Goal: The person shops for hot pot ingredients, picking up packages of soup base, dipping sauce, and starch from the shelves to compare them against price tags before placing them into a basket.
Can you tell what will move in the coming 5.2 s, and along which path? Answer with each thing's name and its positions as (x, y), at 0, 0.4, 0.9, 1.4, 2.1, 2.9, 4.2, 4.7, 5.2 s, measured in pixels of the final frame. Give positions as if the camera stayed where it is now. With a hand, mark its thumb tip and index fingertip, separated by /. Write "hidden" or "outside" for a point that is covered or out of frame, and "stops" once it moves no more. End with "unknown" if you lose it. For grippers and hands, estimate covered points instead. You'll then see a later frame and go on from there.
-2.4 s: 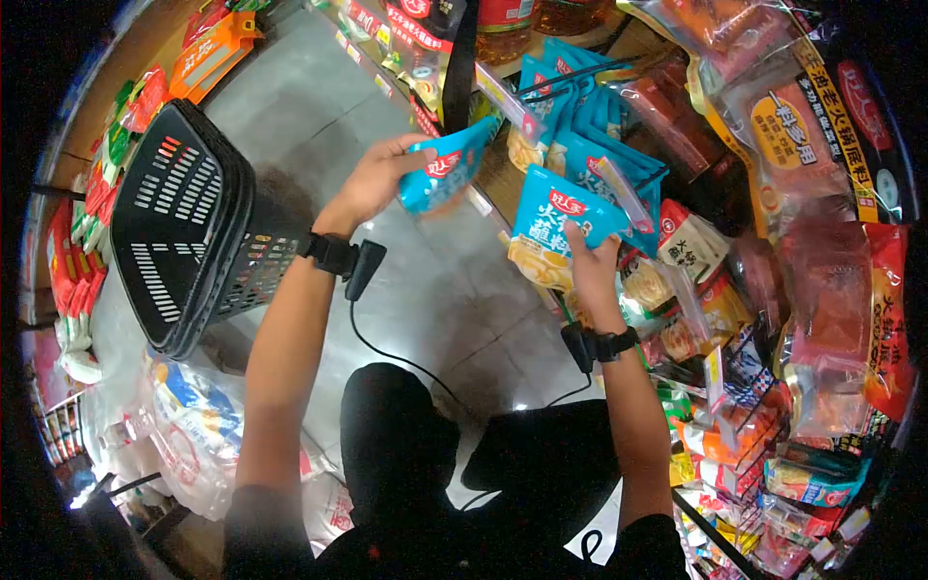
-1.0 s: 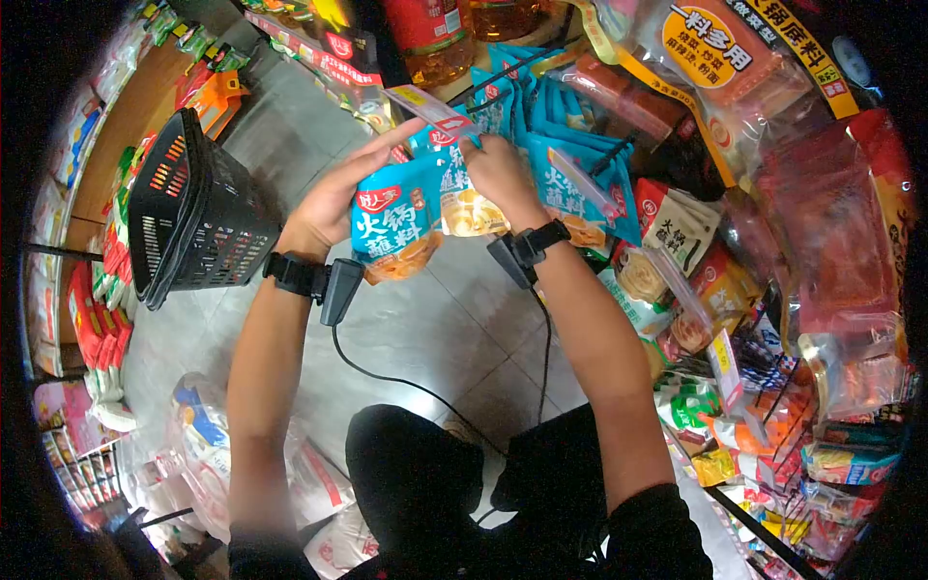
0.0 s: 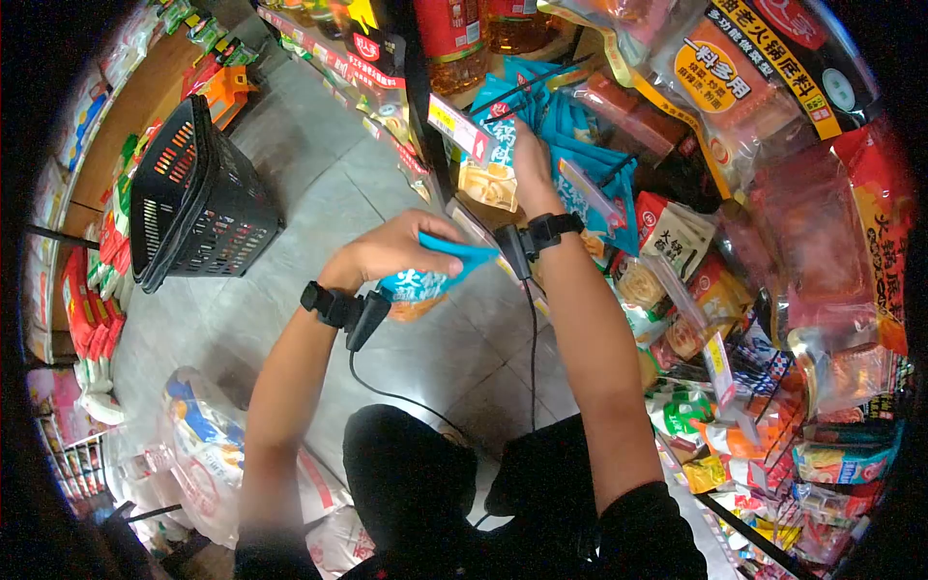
blue dipping sauce pouch with orange bottom: (428, 280) (470, 271) (484, 277) (543, 281) (558, 309) (573, 239) (566, 216) (560, 210) (560, 210)
black plastic shopping basket: (200, 196) (200, 196) (200, 196) (186, 202) (214, 243) (264, 367) (267, 373) (267, 373) (250, 382)
left hand: (462, 271)/(465, 262) (473, 278)/(474, 278) (487, 241)/(492, 242) (201, 211)/(179, 197) (211, 273)/(196, 253) (327, 402)/(306, 400) (298, 299)/(306, 302) (263, 345)/(273, 339) (356, 449)/(336, 394)
right hand: (520, 120)/(514, 132) (523, 109)/(512, 146) (499, 290)/(493, 279) (556, 297)/(556, 293) (584, 307)/(577, 308) (595, 232)/(593, 231) (594, 197)/(590, 206) (575, 238)/(592, 242) (399, 386)/(410, 348)

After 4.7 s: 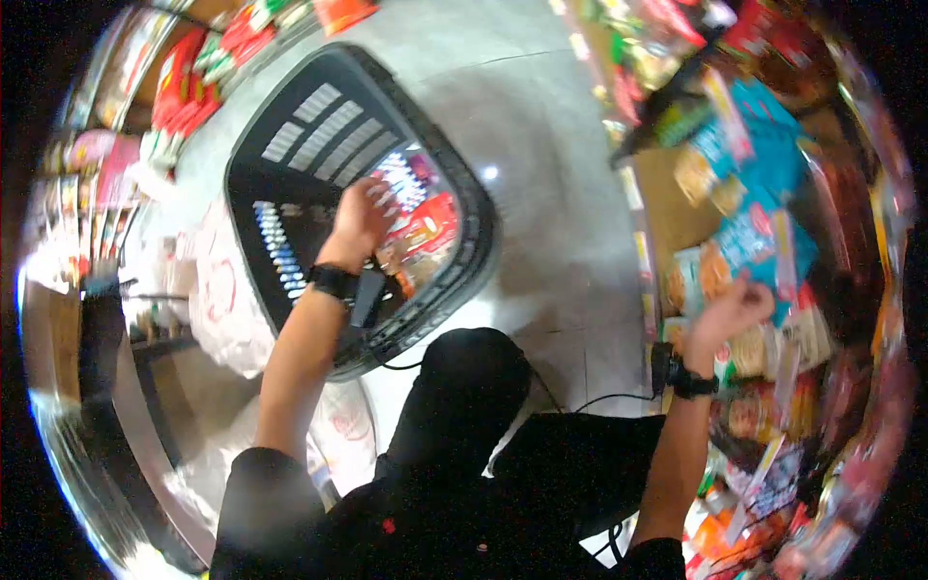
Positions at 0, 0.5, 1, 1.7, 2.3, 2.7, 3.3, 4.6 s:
black plastic shopping basket: (360, 203) (345, 215) (366, 271) (418, 377) (402, 369) stops
beige and red dipping sauce pouch: (423, 239) (423, 239) (423, 239) (466, 363) (459, 458) (593, 577) (601, 574) (731, 412)
left hand: (372, 177)/(386, 174) (432, 343)/(439, 272) (411, 391)/(432, 365) (488, 365)/(491, 348) (431, 476)/(442, 445) (544, 561)/(559, 539) (542, 553)/(557, 537) (772, 397)/(774, 395)
right hand: (743, 270)/(751, 284) (523, 305)/(554, 271) (478, 357)/(532, 327) (509, 461)/(581, 438) (516, 569)/(555, 539) (577, 556)/(575, 542) (590, 553)/(591, 543) (752, 390)/(766, 375)

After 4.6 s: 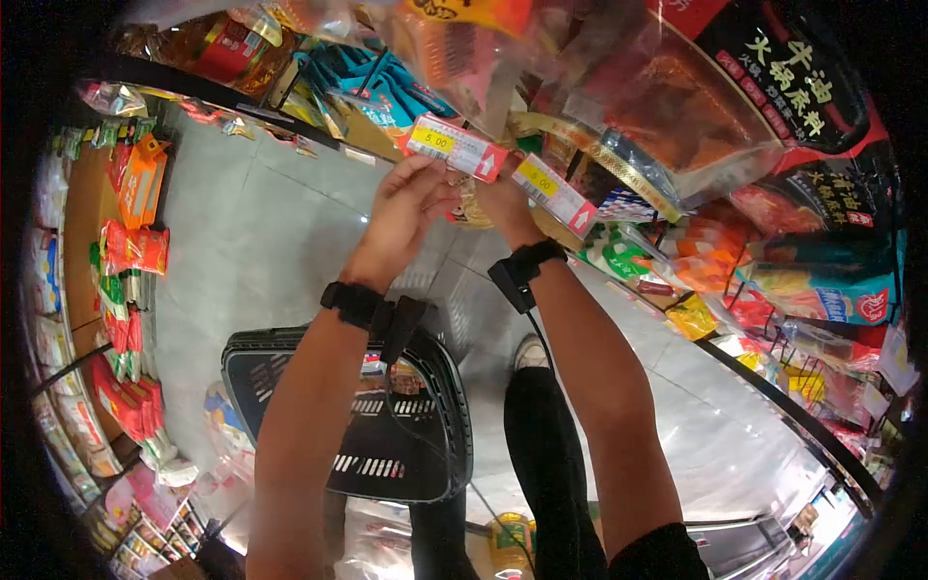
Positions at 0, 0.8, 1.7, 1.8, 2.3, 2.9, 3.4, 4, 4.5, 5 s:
beige and red dipping sauce pouch: (470, 203) (478, 198) (473, 139) stops
orange-brown and red sauce pouch: (406, 380) (406, 380) (406, 380) (406, 380) (401, 363) (343, 408) (558, 261) (559, 251) (564, 225) (545, 191)
left hand: (434, 167)/(441, 163) (441, 175)/(449, 163) (367, 392)/(370, 386) (371, 393)/(369, 386) (378, 400)/(380, 394) (351, 419)/(348, 406) (522, 239)/(514, 213) (564, 219)/(562, 216) (555, 219)/(558, 218) (342, 401)/(353, 394)
right hand: (473, 172)/(478, 151) (455, 147)/(459, 135) (336, 406)/(334, 397) (359, 386)/(361, 379) (396, 368)/(405, 363) (351, 428)/(358, 410) (558, 277)/(555, 267) (550, 223)/(549, 209) (548, 192)/(548, 179) (537, 255)/(532, 244)

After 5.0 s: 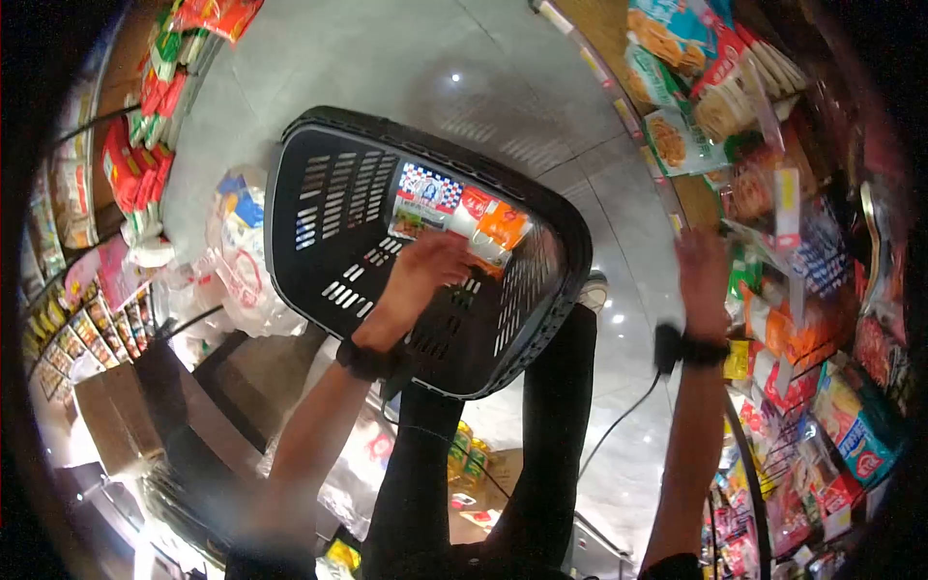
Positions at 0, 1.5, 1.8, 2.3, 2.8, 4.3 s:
blue and white checkered packet: (425, 200) (474, 265) (734, 359) (771, 291) (771, 280) (781, 252)
left hand: (455, 251)/(468, 248) (423, 293)/(438, 276) (695, 347)/(708, 321) (797, 297)/(799, 273) (782, 295)/(781, 280) (415, 249)/(417, 245)
right hand: (722, 232)/(717, 217) (562, 290)/(544, 261) (716, 385)/(724, 372) (759, 304)/(762, 300) (755, 300)/(762, 290) (487, 248)/(495, 252)

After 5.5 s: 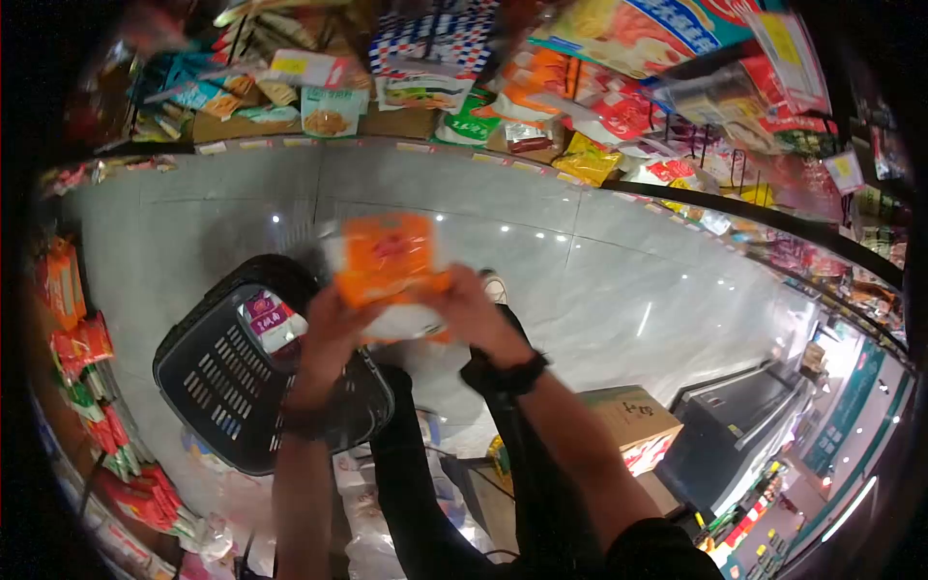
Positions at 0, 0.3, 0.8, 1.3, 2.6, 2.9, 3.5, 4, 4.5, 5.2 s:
orange and white starch bag: (392, 275) (546, 204) (561, 158) (542, 129) (540, 98) stops
red and white starch bag: (293, 313) (293, 313) (293, 313) (293, 313) (293, 313) (293, 313) (293, 313) (287, 311) (310, 313) (275, 329)
left hand: (381, 302)/(377, 282) (532, 219)/(525, 206) (572, 124)/(544, 100) (554, 114)/(551, 109) (548, 113)/(546, 112) (468, 139)/(464, 130) (213, 411)/(214, 397) (270, 359)/(267, 356) (285, 345)/(278, 337) (281, 350)/(273, 338)
right hand: (409, 296)/(401, 279) (566, 204)/(558, 195) (568, 164)/(564, 159) (550, 132)/(543, 120) (550, 121)/(544, 112) (545, 164)/(540, 160) (258, 393)/(260, 384) (299, 315)/(310, 302) (318, 303)/(333, 279) (289, 333)/(292, 325)

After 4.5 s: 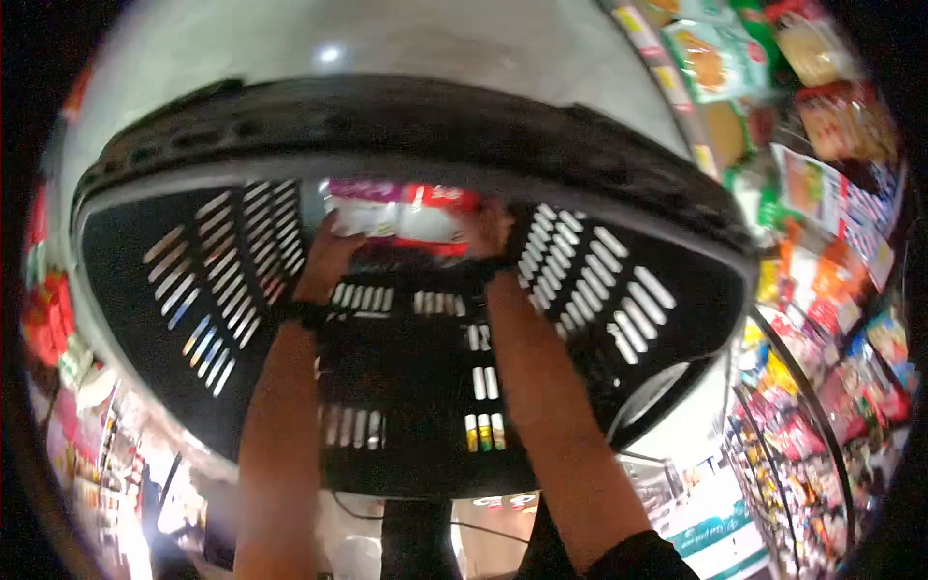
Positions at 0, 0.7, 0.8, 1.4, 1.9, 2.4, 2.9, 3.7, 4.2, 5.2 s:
red and white starch bag: (435, 217) (422, 235) (404, 268) (772, 481) (816, 400) (813, 362) (817, 371) (819, 356) (854, 357) hidden
left hand: (363, 240)/(346, 216) (387, 268)/(367, 229) (394, 287)/(379, 244) (701, 474)/(712, 449) (809, 383)/(811, 362) (828, 360)/(830, 346) (830, 360)/(825, 352) (805, 327)/(815, 313) (814, 377)/(821, 347) (355, 231)/(345, 222)
right hand: (450, 209)/(486, 191) (419, 246)/(424, 232) (412, 286)/(414, 256) (743, 483)/(744, 462) (802, 390)/(801, 383) (802, 352)/(802, 342) (808, 351)/(809, 339) (818, 335)/(817, 323) (813, 366)/(808, 353) (386, 221)/(403, 212)

